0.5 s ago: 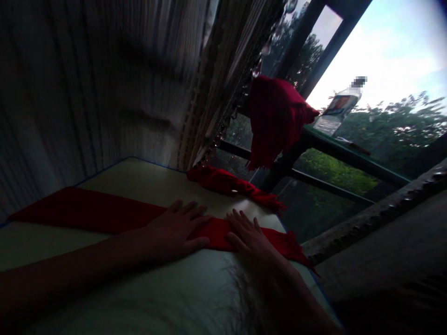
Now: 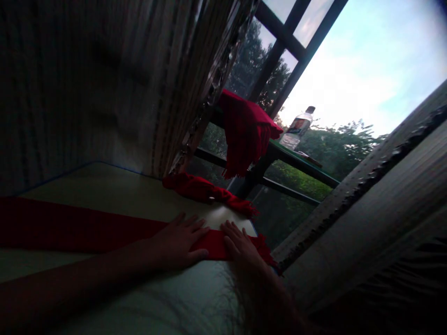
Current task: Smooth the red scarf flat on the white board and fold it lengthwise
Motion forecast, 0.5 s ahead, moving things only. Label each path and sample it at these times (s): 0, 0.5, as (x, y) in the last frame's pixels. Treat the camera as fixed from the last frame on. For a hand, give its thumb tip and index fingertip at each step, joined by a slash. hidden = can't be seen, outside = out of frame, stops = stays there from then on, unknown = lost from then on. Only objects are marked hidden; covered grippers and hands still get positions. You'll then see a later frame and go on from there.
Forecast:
right hand: (226, 239)/(222, 227) (268, 243)/(254, 248)

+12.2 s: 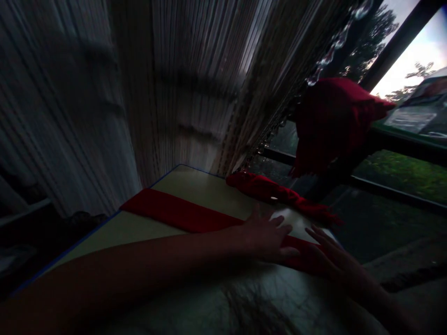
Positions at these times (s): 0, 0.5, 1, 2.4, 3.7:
left hand: (306, 259)/(295, 229) (290, 261)/(280, 230) (293, 264)/(277, 225) (289, 265)/(278, 231) (289, 265)/(277, 231)
right hand: (314, 250)/(304, 231) (303, 252)/(296, 230) (299, 267)/(287, 249) (301, 253)/(294, 227) unknown

